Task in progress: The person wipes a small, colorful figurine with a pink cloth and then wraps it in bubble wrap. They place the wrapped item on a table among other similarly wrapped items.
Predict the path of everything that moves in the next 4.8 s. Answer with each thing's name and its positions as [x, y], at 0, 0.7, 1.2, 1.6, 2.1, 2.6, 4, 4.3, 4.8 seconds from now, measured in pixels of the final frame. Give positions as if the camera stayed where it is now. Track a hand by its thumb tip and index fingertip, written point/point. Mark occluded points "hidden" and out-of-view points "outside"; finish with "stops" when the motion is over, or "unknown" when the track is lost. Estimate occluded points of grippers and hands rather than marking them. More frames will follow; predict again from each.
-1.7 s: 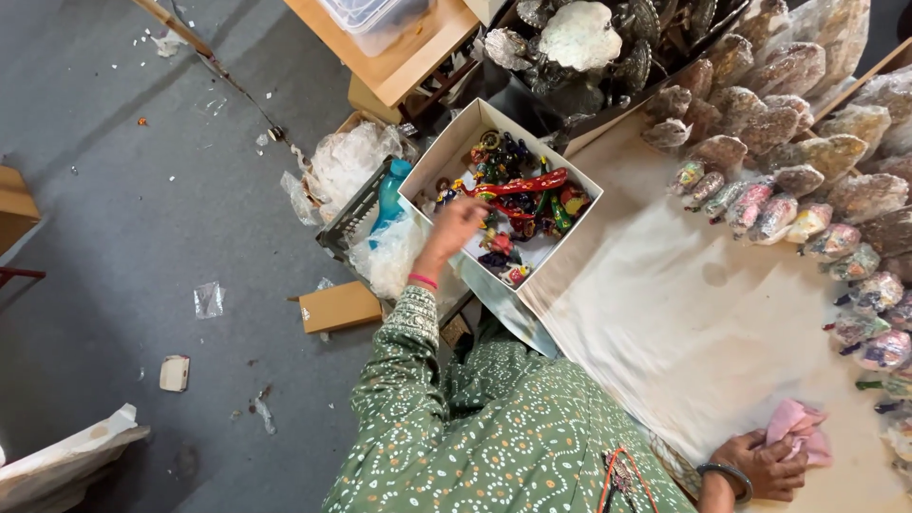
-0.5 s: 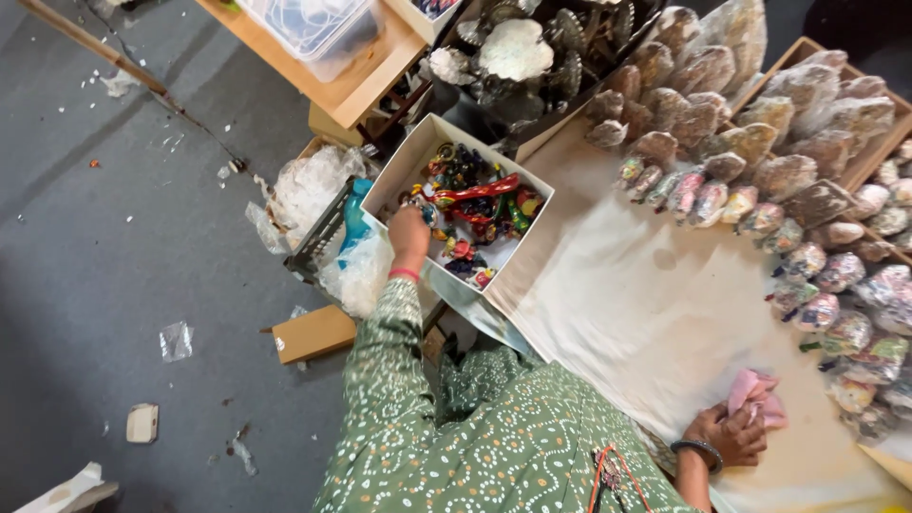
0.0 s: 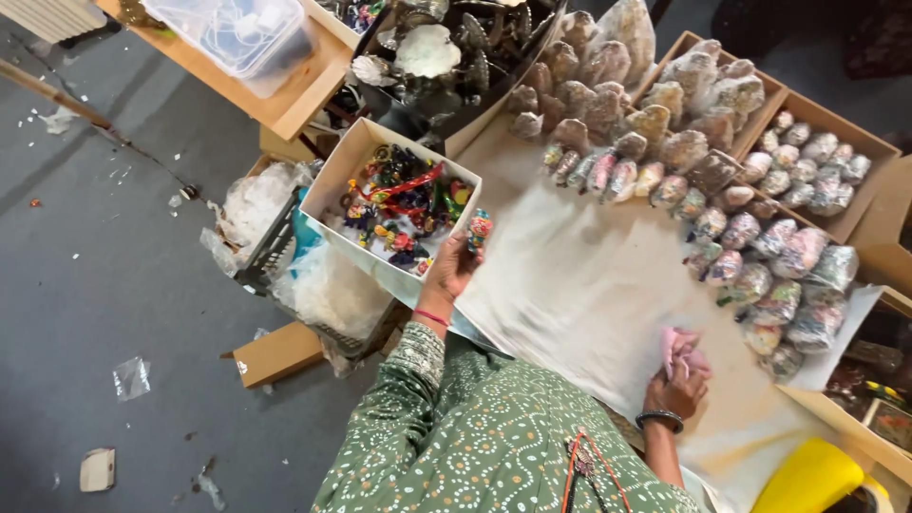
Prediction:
pink cloth: [683, 351] [696, 357] [702, 357] [695, 354] [691, 357] [692, 349] [629, 309] [663, 314] [651, 287]
dark painted elephant figurine: [356, 209] [356, 209] [369, 206] [379, 203] [544, 234] [618, 287] [624, 289] [629, 279] [630, 280]
teal painted elephant figurine: [479, 228] [440, 205] [401, 222] stops
left hand: [469, 229]/[480, 228] [431, 202]/[433, 206] [385, 215]/[383, 200] [397, 204]/[378, 198] [543, 247]/[541, 224] [607, 294]/[614, 278] [619, 282]/[624, 281] [625, 257]/[640, 272] [634, 283]/[630, 301]
right hand: [668, 367]/[675, 361] [677, 367]/[689, 363] [673, 371]/[695, 364] [675, 369]/[691, 362] [684, 367]/[694, 368] [695, 344]/[694, 352] [619, 298]/[645, 294] [668, 312]/[664, 310] [659, 273]/[663, 273]

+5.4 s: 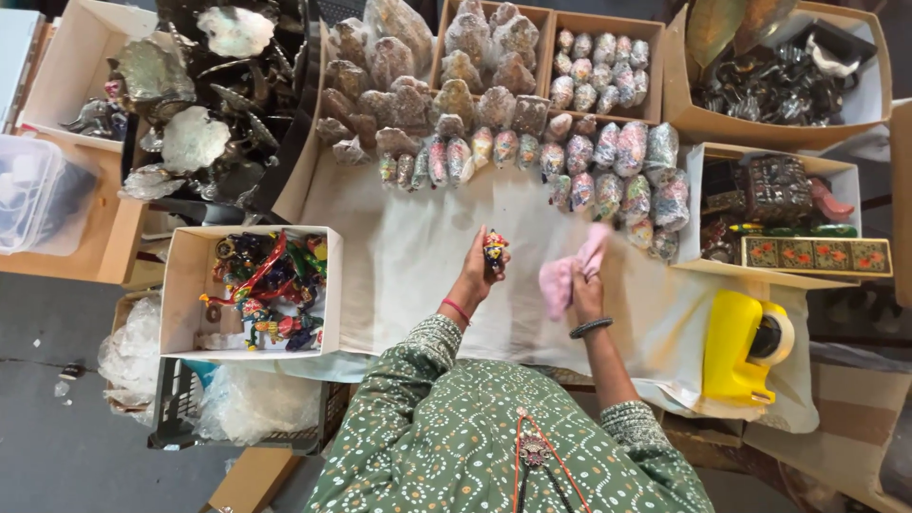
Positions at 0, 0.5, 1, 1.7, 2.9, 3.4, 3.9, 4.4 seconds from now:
pink cloth: [571, 271] [545, 280] [560, 283] [531, 271] [532, 259] [555, 237] [552, 264] [564, 256]
dark painted elephant figurine: [494, 252] [494, 264] [515, 296] [481, 282] [508, 265] [498, 269] [488, 272] [479, 275]
left hand: [482, 226]/[505, 244] [482, 240]/[504, 255] [528, 279]/[522, 290] [484, 268]/[486, 271] [515, 268]/[513, 268] [532, 250]/[528, 254] [507, 303]/[502, 303] [472, 250]/[487, 254]
right hand: [580, 260]/[576, 256] [560, 265]/[583, 247] [582, 273]/[588, 272] [579, 280]/[574, 260] [533, 268]/[531, 223] [569, 249]/[573, 242] [518, 313]/[527, 283] [593, 256]/[615, 237]

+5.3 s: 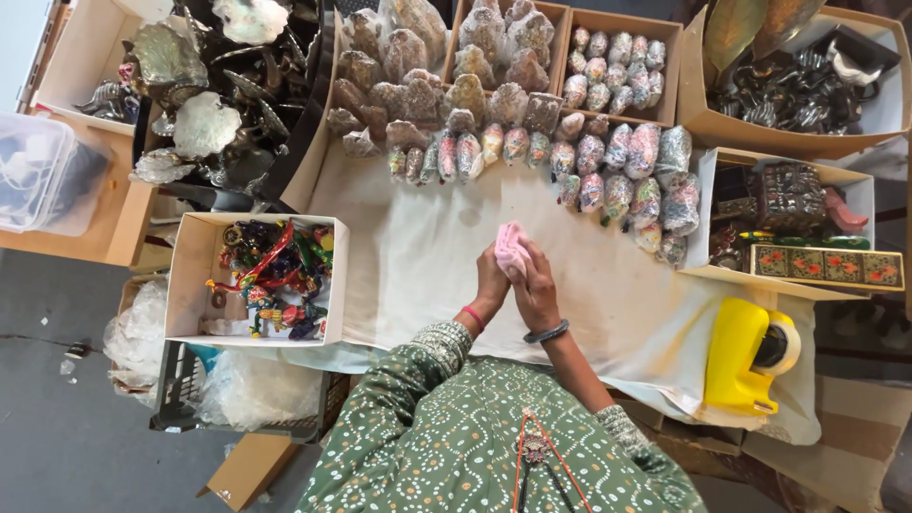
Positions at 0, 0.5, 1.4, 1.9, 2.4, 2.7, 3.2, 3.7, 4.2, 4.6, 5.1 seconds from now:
pink cloth: [512, 249] [522, 249] [550, 239] [579, 234] [556, 250] [560, 243] [556, 248] [550, 251] [535, 243] [562, 260] [558, 266]
dark painted elephant figurine: [500, 269] [508, 266] [536, 260] [540, 257] [527, 246] [530, 238] [542, 241] [528, 239] [514, 254] [507, 237] [515, 236]
left hand: [515, 242]/[514, 244] [500, 231]/[514, 235] [527, 233]/[547, 252] [523, 236]/[532, 226] [531, 246]/[535, 234] [532, 244]/[522, 225] [544, 255]/[534, 222] [536, 252]/[524, 225] [531, 255]/[522, 234] [521, 247]/[505, 227] [518, 243]/[504, 225]
right hand: [509, 266]/[512, 251] [526, 260]/[530, 244] [538, 239]/[545, 240] [587, 225]/[583, 231] [550, 249]/[561, 253] [550, 250]/[556, 248] [562, 245]/[553, 239] [545, 262]/[545, 248] [535, 261]/[539, 235] [557, 269]/[562, 250] [564, 269]/[563, 254]

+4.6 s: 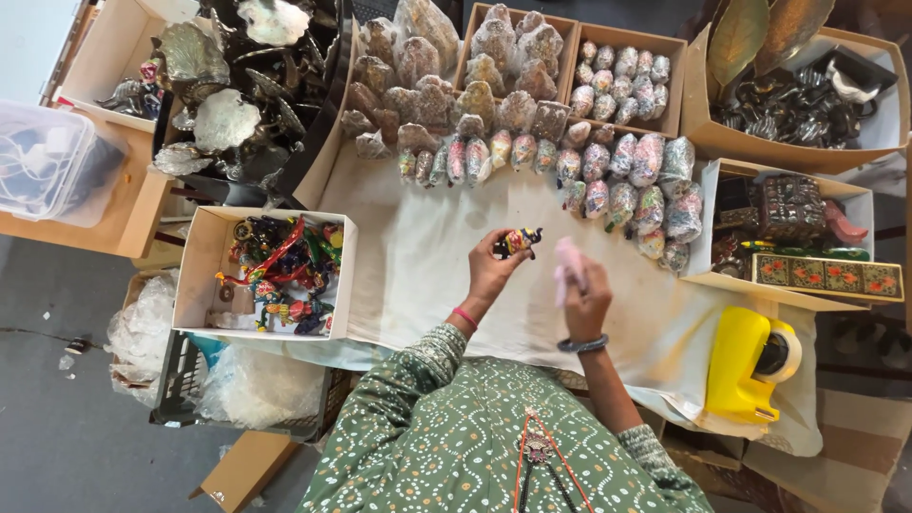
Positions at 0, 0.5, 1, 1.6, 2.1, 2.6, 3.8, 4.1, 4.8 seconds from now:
pink cloth: [569, 266] [564, 273] [537, 256] [540, 268] [552, 249] [572, 256] [541, 267] [532, 274] [545, 268]
dark painted elephant figurine: [516, 242] [523, 242] [520, 278] [520, 274] [534, 263] [524, 243] [508, 262] [515, 273] [512, 271]
left hand: [528, 253]/[513, 233] [526, 249]/[512, 232] [517, 232]/[541, 247] [513, 228]/[544, 263] [530, 246]/[543, 245] [501, 230]/[521, 235] [488, 226]/[516, 228] [503, 235]/[516, 222] [503, 231]/[539, 249]
right hand: [563, 275]/[569, 256] [570, 277]/[569, 261] [546, 271]/[532, 252] [522, 288]/[526, 255] [538, 265]/[549, 242] [565, 271]/[566, 249] [528, 284]/[537, 268] [536, 264]/[530, 254] [543, 280]/[547, 255]

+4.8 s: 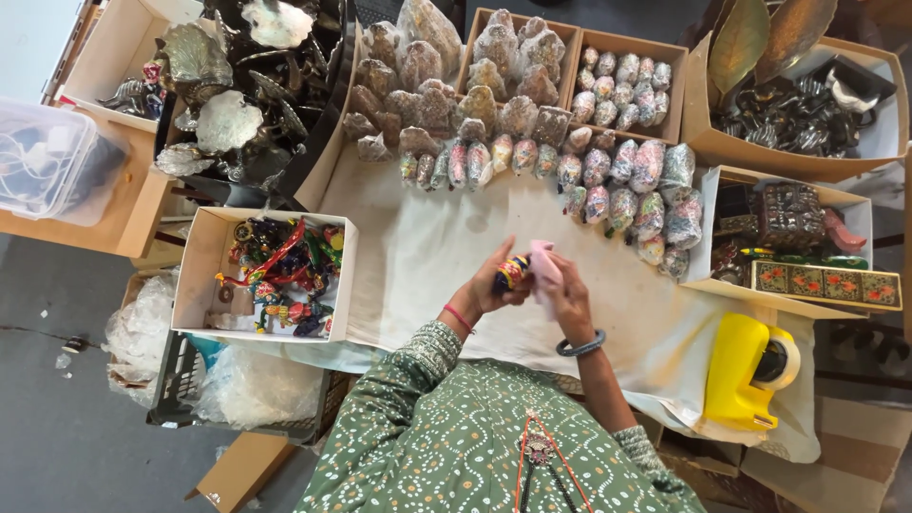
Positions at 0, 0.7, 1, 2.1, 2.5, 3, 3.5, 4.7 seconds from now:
pink cloth: [544, 271] [549, 260] [542, 276] [547, 268] [547, 280] [543, 255] [552, 283] [522, 258]
dark painted elephant figurine: [512, 274] [527, 262] [517, 249] [516, 248] [510, 245] [526, 253] [542, 261] [511, 268]
left hand: [503, 234]/[538, 251] [531, 261]/[540, 260] [512, 244]/[520, 249] [522, 252]/[513, 237] [509, 244]/[509, 236] [510, 249]/[515, 249] [537, 267]/[546, 249] [515, 270]/[517, 250]
right hand: [542, 282]/[546, 258] [534, 268]/[552, 243] [539, 282]/[541, 265] [551, 269]/[548, 255] [559, 273]/[556, 259] [520, 272]/[535, 241] [546, 270]/[558, 260] [522, 265]/[522, 246]

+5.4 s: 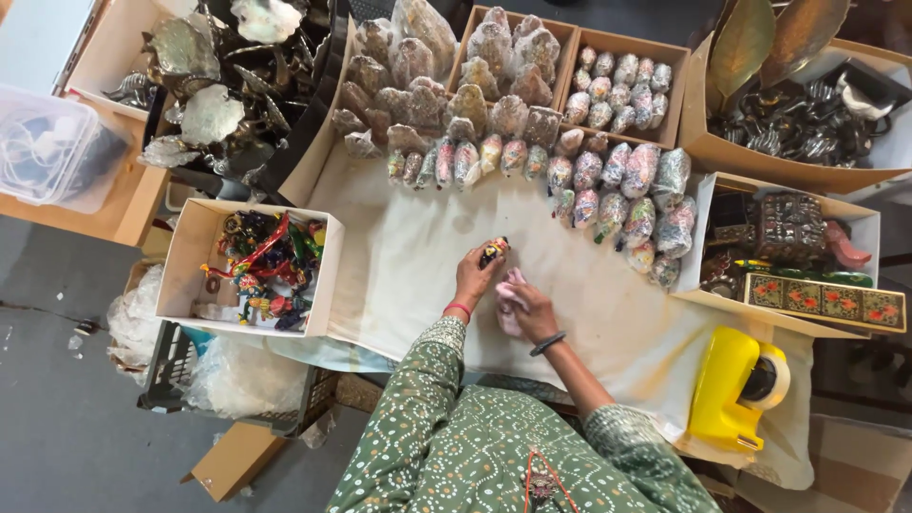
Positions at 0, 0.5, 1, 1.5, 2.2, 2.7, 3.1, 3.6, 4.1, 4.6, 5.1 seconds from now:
pink cloth: [510, 301] [512, 256] [528, 260] [535, 276] [535, 284] [533, 291] [530, 271] [513, 262] [532, 278] [520, 287] [515, 258]
dark painted elephant figurine: [493, 251] [496, 252] [517, 246] [524, 262] [516, 283] [512, 274] [509, 268] [500, 268] [510, 255] [514, 263] hidden
left hand: [502, 259]/[492, 239] [503, 254]/[506, 252] [517, 250]/[508, 236] [516, 256]/[507, 238] [508, 272]/[508, 257] [511, 285]/[509, 261] [504, 280]/[505, 258] [510, 274]/[505, 257] [510, 266]/[507, 251] [509, 274]/[506, 255] [505, 273]/[504, 257]
right hand: [518, 300]/[512, 282] [509, 269]/[511, 245] [527, 262]/[535, 258] [532, 269]/[543, 261] [517, 284]/[536, 280] [520, 289]/[536, 293] [533, 266]/[542, 271] [507, 269]/[515, 251] [539, 280]/[542, 270] [518, 297]/[514, 276] [506, 283]/[497, 261]

